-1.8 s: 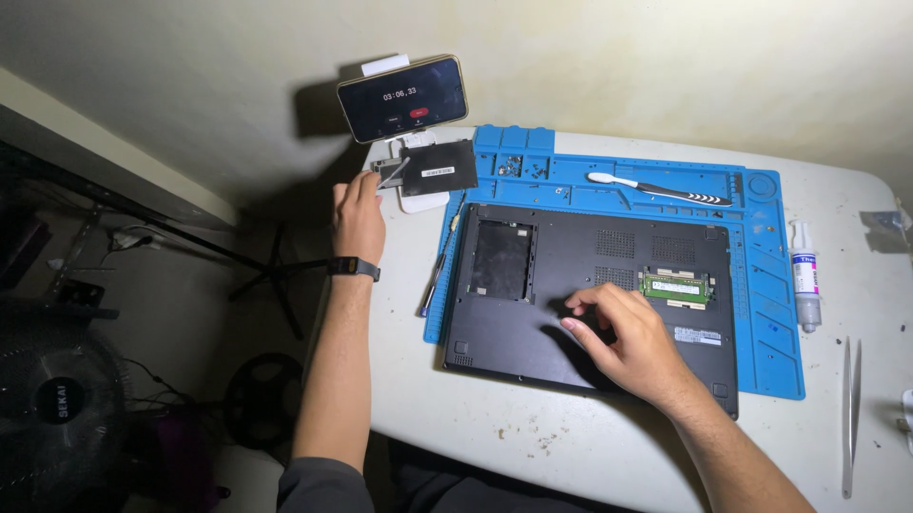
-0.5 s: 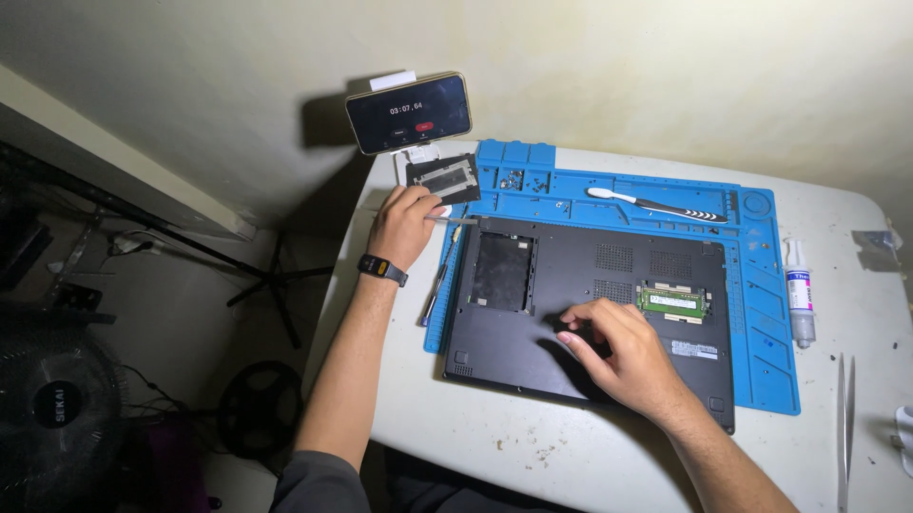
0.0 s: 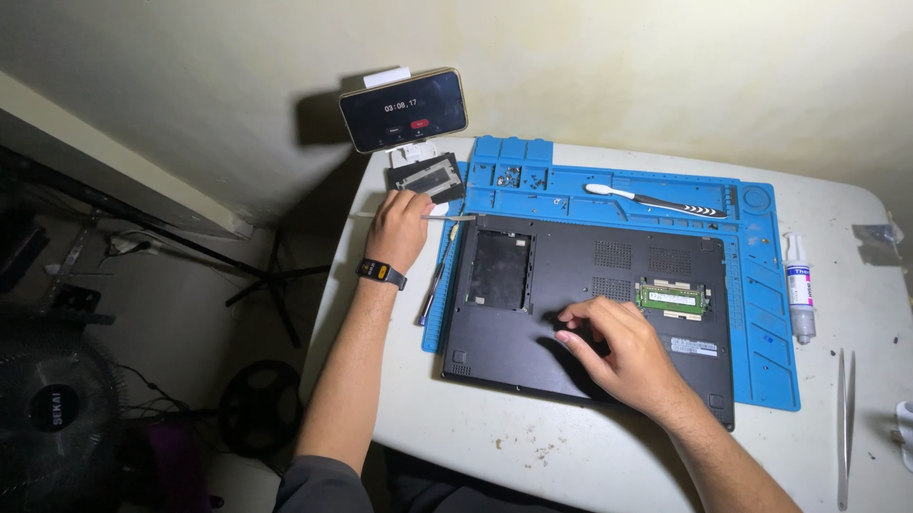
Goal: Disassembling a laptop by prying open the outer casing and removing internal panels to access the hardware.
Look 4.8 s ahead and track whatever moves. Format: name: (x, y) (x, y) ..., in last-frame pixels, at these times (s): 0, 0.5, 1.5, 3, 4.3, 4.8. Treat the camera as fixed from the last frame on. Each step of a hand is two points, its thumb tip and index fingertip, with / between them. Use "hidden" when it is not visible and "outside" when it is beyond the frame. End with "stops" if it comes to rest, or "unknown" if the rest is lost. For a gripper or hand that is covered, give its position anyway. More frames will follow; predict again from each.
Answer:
black laptop bottom cover: (585, 312) (585, 312) (601, 311) (579, 311) (632, 250) (630, 185)
thin metal pry tool: (432, 217) (426, 232) (444, 452) (443, 314) (478, 198) (432, 155)
left hand: (432, 205)/(427, 204) (436, 226)/(443, 216) (434, 431)/(447, 424) (488, 397)/(496, 298) (490, 241)/(477, 212) (416, 144)/(457, 157)
right hand: (562, 337)/(563, 321) (554, 385)/(558, 334) (575, 395)/(574, 401) (624, 422)/(651, 328) (782, 281)/(781, 262) (794, 213)/(790, 207)

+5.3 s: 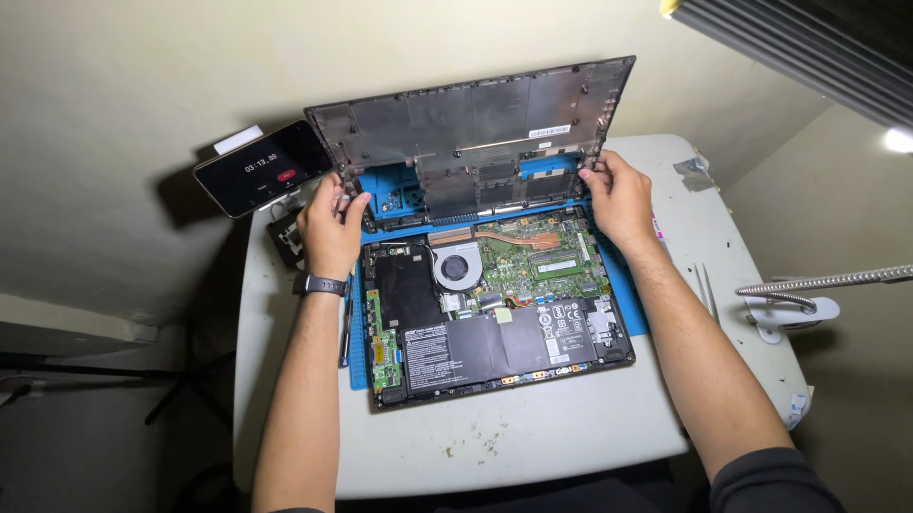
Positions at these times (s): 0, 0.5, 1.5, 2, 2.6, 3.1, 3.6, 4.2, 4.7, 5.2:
black laptop bottom cover: (474, 147) (495, 80) (500, 92) (532, 88) (533, 91) (525, 92) stops
thin metal pry tool: (342, 204) (368, 136) (391, 135) (418, 126) (420, 133) (501, 138) (545, 163) (547, 167) (535, 171) (521, 176)
left hand: (365, 195)/(345, 181) (381, 124)/(357, 96) (399, 134)/(377, 115) (424, 132)/(402, 110) (443, 135)/(411, 118) (494, 156)/(501, 148) (539, 165)/(546, 162) (533, 164)/(543, 167) (541, 171)/(541, 176) (455, 192)/(460, 169)
right hand: (585, 173)/(591, 163) (613, 113)/(626, 97) (603, 116)/(615, 108) (632, 111)/(644, 105) (632, 129)/(663, 114) (527, 265)/(535, 240) (546, 264)/(552, 253) (545, 265)/(549, 257) (542, 271)/(544, 260) (559, 264)/(561, 249)

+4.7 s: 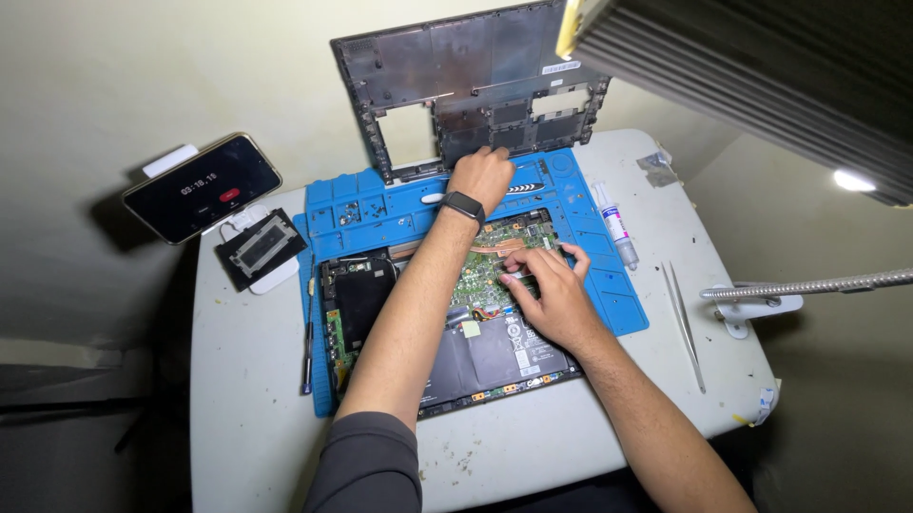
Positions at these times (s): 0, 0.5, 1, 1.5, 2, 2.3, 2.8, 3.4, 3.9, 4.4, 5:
dark precision screwdriver: (308, 339) (308, 339) (308, 339) (268, 318) (246, 265) (264, 252) (216, 275) (243, 270) (242, 272) (255, 265) (249, 262)
left hand: (502, 170)/(503, 175) (408, 201)/(413, 176) (314, 328)/(284, 353) (276, 333)/(272, 331) (267, 249)/(257, 239) (294, 260)/(255, 217) (250, 278)/(165, 244) (278, 275)/(225, 241) (276, 278)/(230, 246) (286, 271)/(262, 238) (288, 261)/(242, 236)
right hand: (504, 278)/(505, 267) (521, 270)/(522, 255) (511, 247)/(515, 243) (519, 257)/(525, 249) (519, 259)/(523, 254) (537, 244)/(541, 233) (553, 233)/(563, 223) (548, 234)/(555, 227) (545, 235)/(552, 229) stops

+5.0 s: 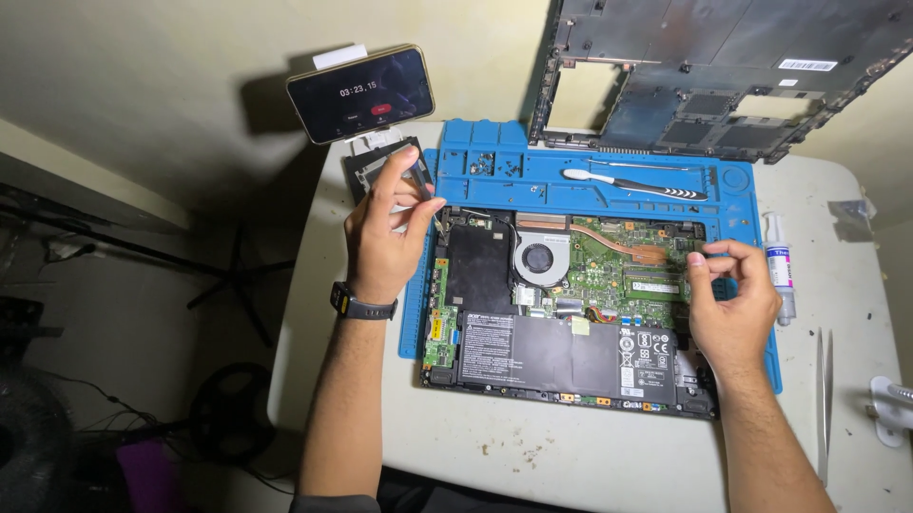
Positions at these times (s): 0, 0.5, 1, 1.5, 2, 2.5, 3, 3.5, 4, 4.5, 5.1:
left hand: (437, 195)/(411, 155) (448, 207)/(425, 156) (451, 204)/(420, 163) (442, 209)/(428, 156) (436, 210)/(419, 151) (440, 208)/(428, 158) (452, 205)/(429, 163) (441, 202)/(418, 162) (435, 207)/(420, 162) stops
right hand: (698, 255)/(711, 251) (698, 258)/(708, 255) (696, 260)/(706, 256) (700, 258)/(707, 256) (695, 258)/(702, 258) (693, 262)/(700, 258) (689, 261)/(696, 259) (689, 260)/(695, 258) (682, 262)/(688, 260) stops

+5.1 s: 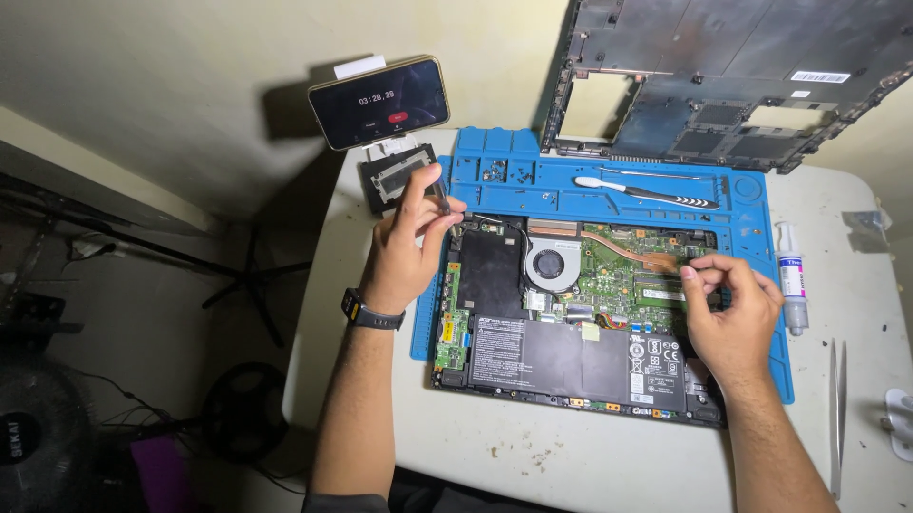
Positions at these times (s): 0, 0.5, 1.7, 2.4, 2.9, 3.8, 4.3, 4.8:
dark precision screwdriver: (445, 201) (438, 198) (442, 202) (442, 203) (444, 201) (491, 224) (519, 239) (420, 191)
left hand: (448, 216)/(437, 170) (445, 214)/(425, 165) (458, 212)/(431, 171) (459, 212)/(431, 172) (450, 211)/(438, 172) (498, 220)/(420, 179) (531, 238)/(454, 189) (435, 194)/(363, 161)
right hand: (689, 271)/(696, 267) (688, 271)/(697, 267) (685, 270)/(693, 266) (682, 271)/(690, 266) (680, 271)/(689, 266) (614, 304)/(627, 281) (605, 306)/(608, 299) (648, 296)/(647, 331)

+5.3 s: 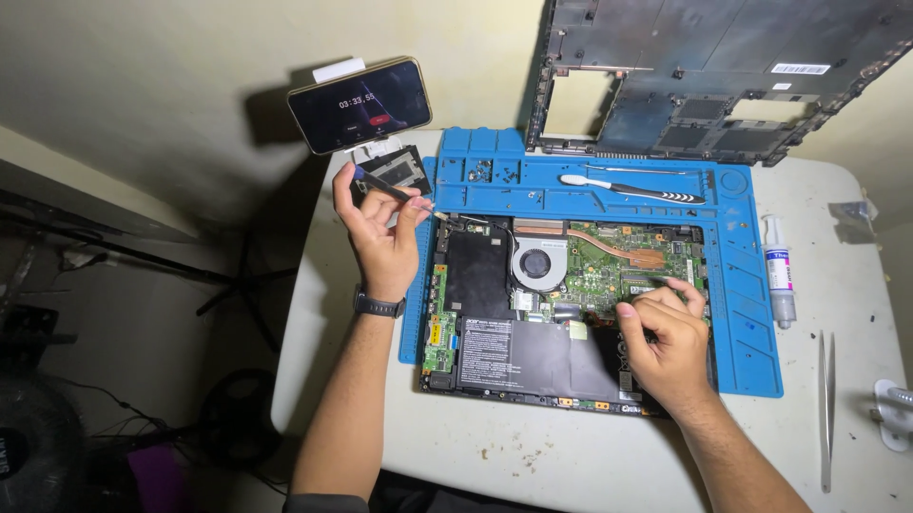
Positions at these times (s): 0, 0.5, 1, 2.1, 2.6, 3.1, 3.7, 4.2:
dark precision screwdriver: (401, 197) (421, 188) (463, 187) (447, 182) (444, 182) (439, 183) (443, 185) (447, 188)
left hand: (413, 199)/(345, 167) (428, 195)/(381, 151) (461, 190)/(455, 139) (457, 186)/(432, 137) (446, 186)/(422, 137) (440, 189)/(414, 137) (446, 191)/(425, 140) (457, 193)/(429, 145)
right hand: (624, 302)/(634, 345) (615, 301)/(626, 335) (594, 314)/(603, 325) (589, 308)/(591, 308) (589, 309)/(580, 306) (596, 309)/(586, 306) (582, 318)/(583, 306) (576, 326)/(583, 305)

